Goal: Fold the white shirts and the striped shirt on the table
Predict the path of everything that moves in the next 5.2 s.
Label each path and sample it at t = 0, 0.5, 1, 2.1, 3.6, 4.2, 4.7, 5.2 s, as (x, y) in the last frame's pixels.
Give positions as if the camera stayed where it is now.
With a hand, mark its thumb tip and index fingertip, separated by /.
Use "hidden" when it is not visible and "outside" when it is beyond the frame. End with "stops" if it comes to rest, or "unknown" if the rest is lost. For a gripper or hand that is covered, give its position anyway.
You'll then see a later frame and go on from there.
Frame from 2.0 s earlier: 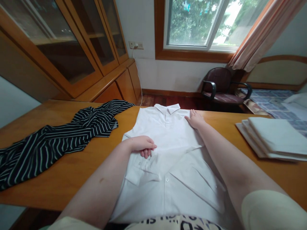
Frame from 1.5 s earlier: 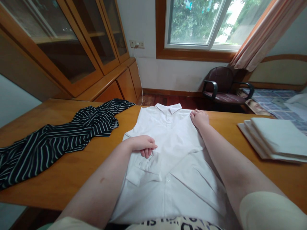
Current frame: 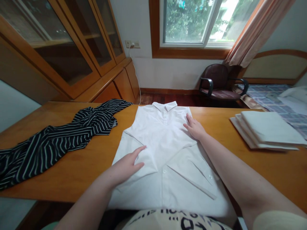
left hand: (142, 164)/(145, 148) (129, 166)/(129, 163) (150, 180)/(153, 163) (134, 163)/(132, 165) (118, 165)/(116, 167) (141, 171)/(143, 156) (142, 169)/(143, 154) (138, 137)/(135, 132)

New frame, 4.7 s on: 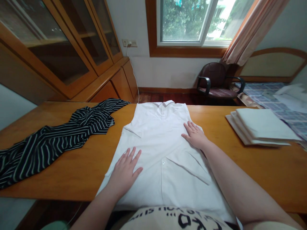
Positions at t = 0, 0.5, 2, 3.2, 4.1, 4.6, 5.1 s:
white button-up shirt: (162, 152) (163, 154) (168, 152) (168, 154) stops
left hand: (140, 167)/(140, 152) (135, 135)/(132, 130) (132, 124)/(132, 125) (130, 126)/(126, 128) (132, 135)/(129, 136) (130, 133)/(128, 134) (129, 132)/(128, 134)

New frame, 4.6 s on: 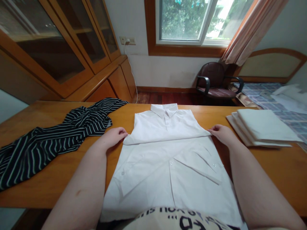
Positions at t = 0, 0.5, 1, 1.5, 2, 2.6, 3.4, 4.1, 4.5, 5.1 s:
left hand: (129, 134)/(127, 136) (127, 134)/(126, 135) (126, 130)/(124, 135) (126, 131)/(123, 134) (126, 135)/(125, 132) (127, 127)/(127, 127) (135, 126)/(135, 121) (136, 130)/(134, 134) (136, 133)/(132, 136) (136, 136)/(133, 138)
right hand: (208, 131)/(211, 133) (208, 134)/(212, 136) (202, 129)/(203, 132) (208, 130)/(213, 137) (208, 135)/(211, 137) (205, 130)/(206, 129) (199, 125)/(200, 122) (197, 130)/(199, 133) (200, 130)/(203, 128) (199, 129)/(198, 124)

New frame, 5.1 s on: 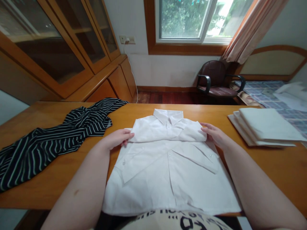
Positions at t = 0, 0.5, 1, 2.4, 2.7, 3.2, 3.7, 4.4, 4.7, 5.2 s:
left hand: (136, 136)/(133, 138) (135, 140)/(136, 138) (137, 135)/(136, 135) (136, 142)/(139, 138) (137, 133)/(140, 133) (136, 128)/(138, 132) (139, 128)/(139, 126) (138, 136)/(141, 134) (138, 139)/(138, 139) (143, 132)/(143, 131)
right hand: (200, 129)/(199, 124) (200, 135)/(199, 122) (200, 132)/(198, 130) (202, 135)/(197, 134) (201, 129)/(198, 130) (202, 127)/(200, 134) (199, 125)/(198, 126) (202, 136)/(200, 137) (203, 142)/(205, 145) (196, 136)/(195, 138)

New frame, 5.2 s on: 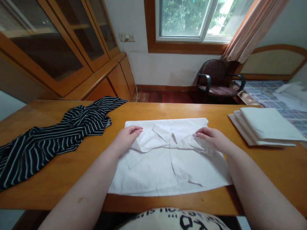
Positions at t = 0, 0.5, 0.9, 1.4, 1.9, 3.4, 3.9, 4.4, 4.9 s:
left hand: (143, 131)/(143, 130) (142, 142)/(142, 144) (148, 147)/(151, 141) (151, 155)/(157, 152) (139, 133)/(138, 133) (145, 132)/(145, 124) unknown
right hand: (196, 135)/(196, 137) (197, 147)/(196, 148) (190, 143)/(189, 141) (194, 157)/(194, 159) (196, 136)/(197, 139) (205, 125)/(203, 124) (204, 125)/(204, 125) (167, 131)/(168, 120) (185, 125)/(193, 117)

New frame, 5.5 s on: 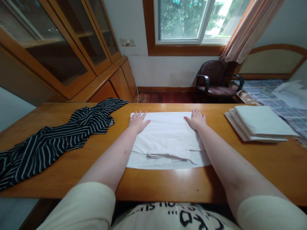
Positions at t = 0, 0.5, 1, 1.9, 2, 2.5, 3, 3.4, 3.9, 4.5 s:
right hand: (185, 116)/(194, 110) (184, 113)/(191, 108) (185, 116)/(186, 110) (186, 148)/(182, 147) (187, 148)/(183, 148) (181, 150)/(177, 140) (183, 145)/(180, 144) (181, 147)/(175, 145) (182, 151)/(175, 150) (174, 151)/(173, 142)

